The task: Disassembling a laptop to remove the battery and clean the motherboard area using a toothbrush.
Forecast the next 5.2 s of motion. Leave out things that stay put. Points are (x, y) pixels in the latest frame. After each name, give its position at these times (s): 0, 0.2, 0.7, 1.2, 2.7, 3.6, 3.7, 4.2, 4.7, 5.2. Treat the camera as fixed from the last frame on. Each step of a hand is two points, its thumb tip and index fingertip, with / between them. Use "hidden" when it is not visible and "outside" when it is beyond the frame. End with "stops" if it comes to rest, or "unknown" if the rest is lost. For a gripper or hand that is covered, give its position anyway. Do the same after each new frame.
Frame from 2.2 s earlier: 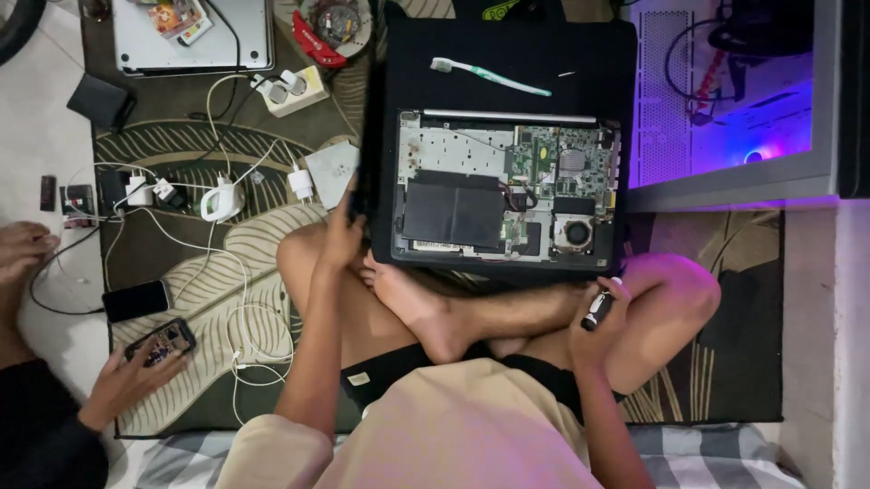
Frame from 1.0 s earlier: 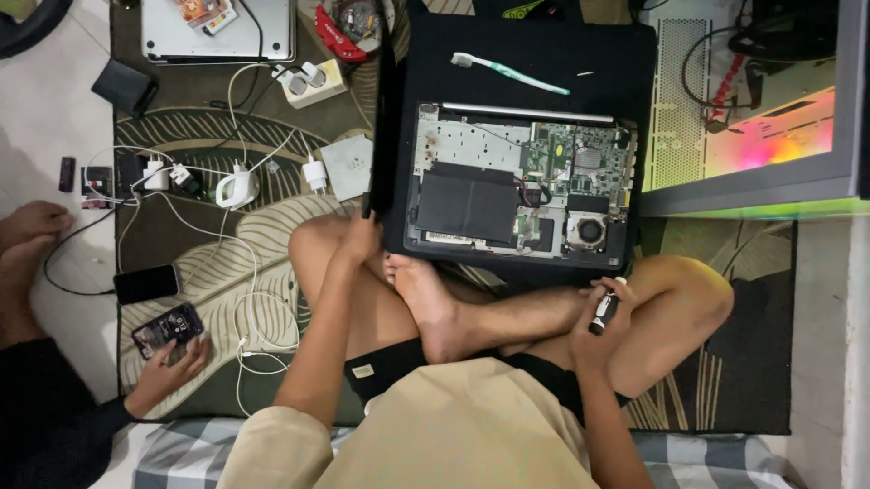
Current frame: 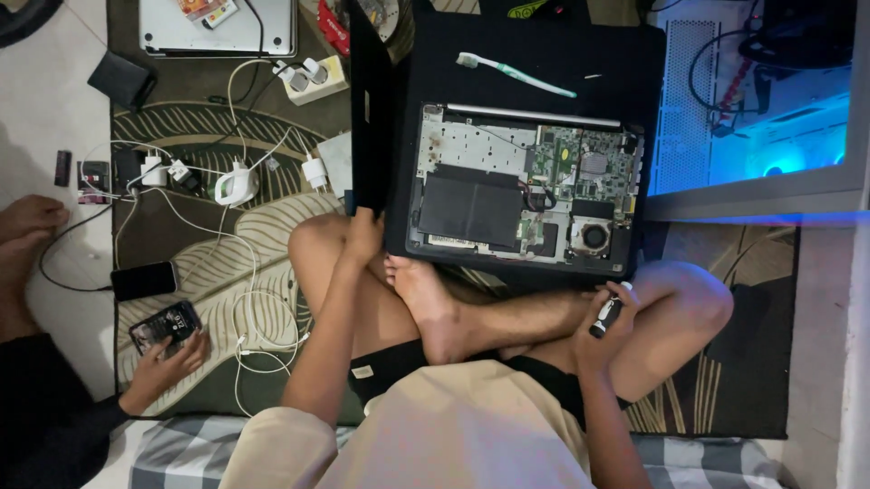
green and white toothbrush: (517, 75) (517, 75) (517, 75) (517, 75) (517, 75) (517, 75) (515, 63) (515, 47) (631, 281) (577, 270)
black and white screwdriver: (608, 314) (605, 316) (605, 316) (607, 315) (543, 205) (549, 50) (541, 51) (547, 60) (554, 73) (554, 73)
flat black laptop battery: (470, 206) (470, 206) (470, 206) (470, 206) (485, 208) (480, 207) (479, 206) (478, 202) (506, 279) (509, 266)
black laptop bottom cover: (371, 109) (394, 133) (393, 123) stops
left hand: (379, 214)/(378, 205) (397, 209)/(385, 160) (354, 211)/(357, 175) (468, 218)/(472, 169) (468, 172)/(472, 167) (469, 174)/(466, 165) (470, 175)/(466, 165) (451, 184)/(450, 171) (441, 258)/(488, 252) (439, 257)/(507, 245)
right hand: (603, 292)/(606, 284) (600, 293)/(604, 288) (596, 291)/(608, 286) (601, 294)/(610, 287) (534, 205)/(540, 196) (553, 62)/(562, 39) (529, 59)/(546, 49) (514, 58)/(526, 56) (620, 309)/(643, 297) (559, 331)/(553, 324)

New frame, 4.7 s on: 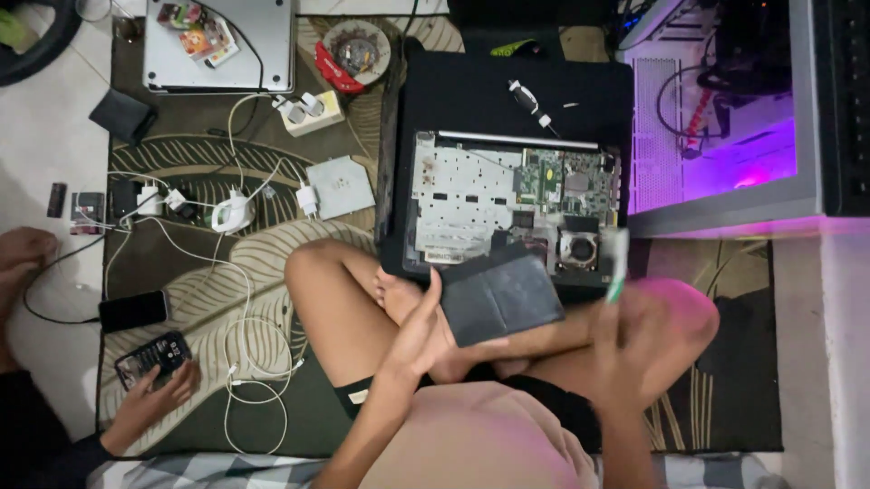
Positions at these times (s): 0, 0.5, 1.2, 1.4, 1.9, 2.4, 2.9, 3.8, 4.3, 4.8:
green and white toothbrush: (614, 288) (565, 284) (542, 304) (509, 333) (574, 285) (522, 328) (503, 334) (604, 275) (574, 361) (527, 332)
flat black laptop battery: (500, 295) (503, 281) (486, 264) (484, 258) (484, 291) (486, 247) (509, 255) (509, 289) (520, 312) (484, 292)
left hand: (439, 276)/(482, 271) (439, 271)/(499, 259) (415, 264)/(471, 249) (414, 265)/(466, 245) (416, 256)/(409, 264) (415, 257)/(460, 234) (445, 262)/(488, 230) (440, 255)/(473, 252) (504, 328)/(501, 256) (433, 256)/(502, 236)
right hand: (607, 312)/(627, 301) (553, 340)/(547, 334) (604, 306)/(616, 329) (554, 353)/(544, 336) (594, 310)/(589, 293) (558, 357)/(540, 336) (549, 348)/(562, 325) (609, 295)/(610, 273) (538, 373)/(556, 349) (591, 319)/(605, 304)

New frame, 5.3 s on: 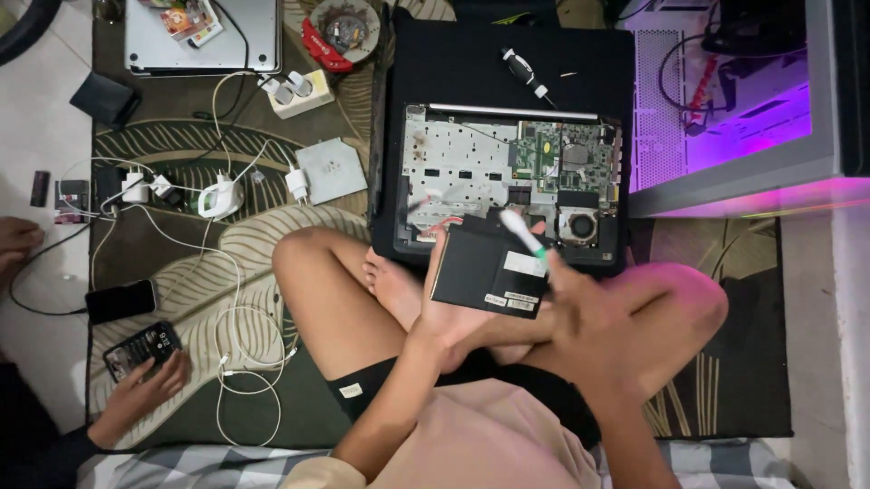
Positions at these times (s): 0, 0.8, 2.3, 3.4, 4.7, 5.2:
green and white toothbrush: (540, 253) (555, 258) (494, 294) (635, 287) stops
flat black laptop battery: (489, 269) (473, 260) (490, 263) (448, 56) stops
left hand: (445, 222)/(516, 211) (405, 221)/(496, 203) (445, 233)/(511, 210) (406, 9)/(425, 16) (582, 149)/(575, 149) (563, 163)/(570, 158)
right hand: (557, 267)/(613, 323) (576, 296)/(588, 300) (527, 327)/(519, 299) (635, 307)/(645, 286) stops

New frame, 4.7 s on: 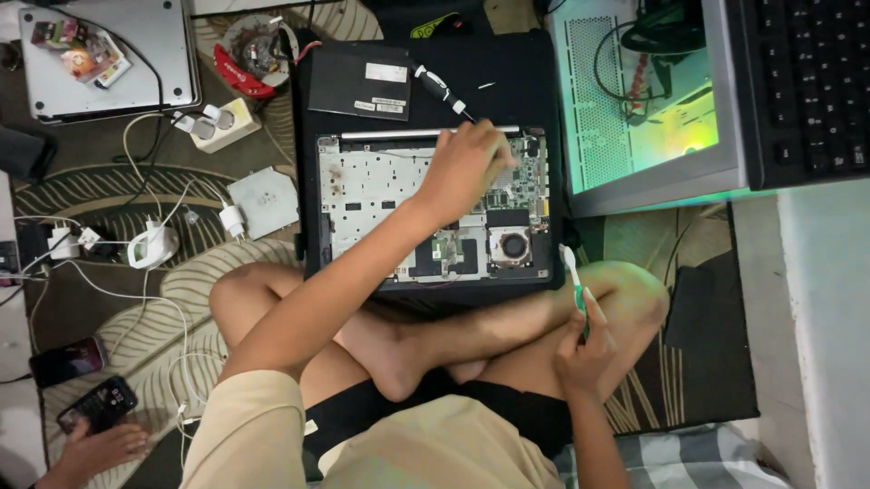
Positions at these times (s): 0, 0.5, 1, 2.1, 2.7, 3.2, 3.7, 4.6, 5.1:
green and white toothbrush: (579, 295) (578, 296) (577, 295) (578, 296) (572, 286) (386, 202) stops
black and white screwdriver: (439, 90) (439, 90) (439, 90) (439, 90) (439, 90) (439, 90) (439, 90) (428, 242) (413, 251)
left hand: (506, 160)/(498, 161) (478, 184)/(486, 177) (474, 204)/(481, 194) (256, 114)/(264, 103) (173, 258)/(167, 259) (365, 244)/(363, 232) (386, 240)/(378, 204) (377, 215)/(377, 194) (375, 212)/(371, 195)
right hand: (578, 313)/(585, 295) (577, 315)/(585, 295) (576, 313)/(581, 294) (577, 318)/(585, 298) (562, 305)/(571, 293) (384, 220)/(394, 204) (436, 89)/(448, 58) (416, 257)/(452, 211) (408, 263)/(430, 226)

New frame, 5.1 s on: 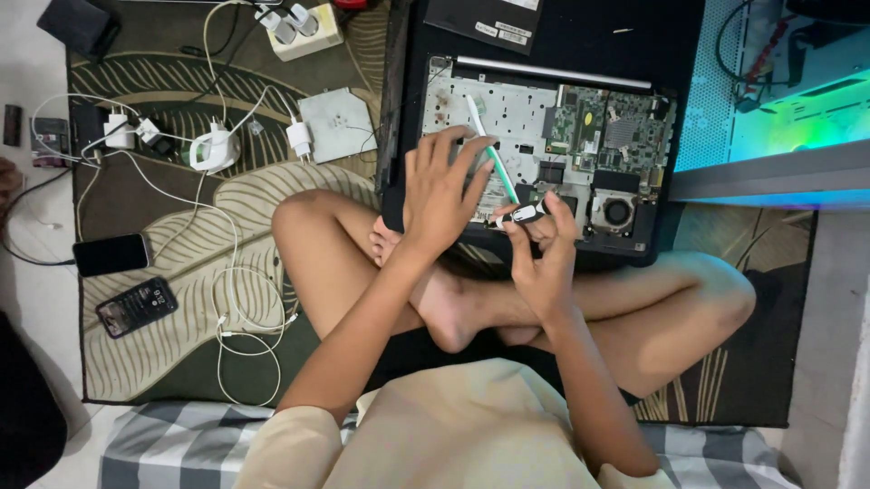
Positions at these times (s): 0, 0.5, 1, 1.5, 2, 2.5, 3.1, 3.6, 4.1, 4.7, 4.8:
black and white screwdriver: (523, 213) (499, 224) (492, 226) (499, 224) (498, 224) (497, 216) (503, 215) (502, 215) (509, 220) (619, 213) (631, 213)
left hand: (490, 162)/(491, 141) (489, 161)/(492, 141) (489, 162)/(497, 137) (488, 165)/(496, 138) (489, 167)/(496, 143) (489, 167)/(496, 142) (489, 167)/(495, 143) (489, 168)/(494, 142) (482, 166)/(493, 159) (469, 157)/(479, 143) (482, 172)/(489, 156)
right hand: (511, 224)/(555, 189) (489, 230)/(512, 205) (477, 236)/(491, 223) (486, 237)/(506, 222) (488, 233)/(495, 227) (490, 233)/(499, 206) (493, 235)/(511, 198) (490, 232)/(510, 191) (496, 233)/(526, 202) (578, 216)/(679, 189) (587, 219)/(692, 192)

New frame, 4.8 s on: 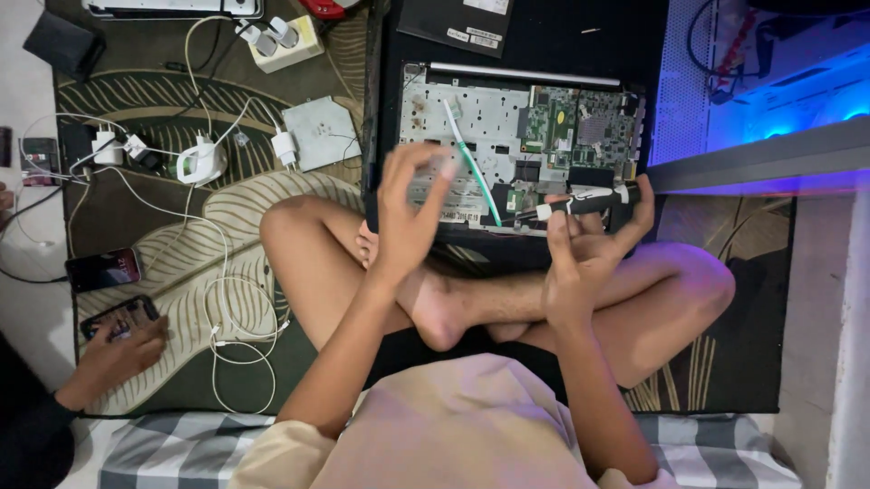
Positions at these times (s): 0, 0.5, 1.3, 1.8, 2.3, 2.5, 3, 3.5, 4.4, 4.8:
green and white toothbrush: (472, 162) (472, 162) (472, 162) (472, 162) (472, 162) (476, 150) (608, 200) (553, 166) (542, 253) (549, 247)
black and white screwdriver: (585, 202) (670, 234) (718, 277) (557, 173) stops
black L-shaped plastic laptop part: hidden hidden (405, 214) (395, 215) (395, 208) (390, 215) (377, 242) (372, 279) (448, 237) (441, 239)
left hand: (452, 173)/(457, 157) (536, 219)/(537, 210) (500, 117)/(487, 96) (410, 215)/(388, 199) (408, 206)/(387, 188) (400, 218)/(381, 198) (379, 231)/(365, 214) (384, 276)/(367, 253) (423, 240)/(406, 218) (443, 239)/(428, 226)
right hand: (557, 214)/(653, 182) (619, 242)/(718, 228) (657, 289)/(752, 272) (535, 183)/(547, 132) (474, 195)/(498, 200) (495, 187)/(505, 192) (586, 232)/(584, 217) (547, 205)/(563, 204) (550, 281)/(550, 242) (554, 290)/(544, 247)

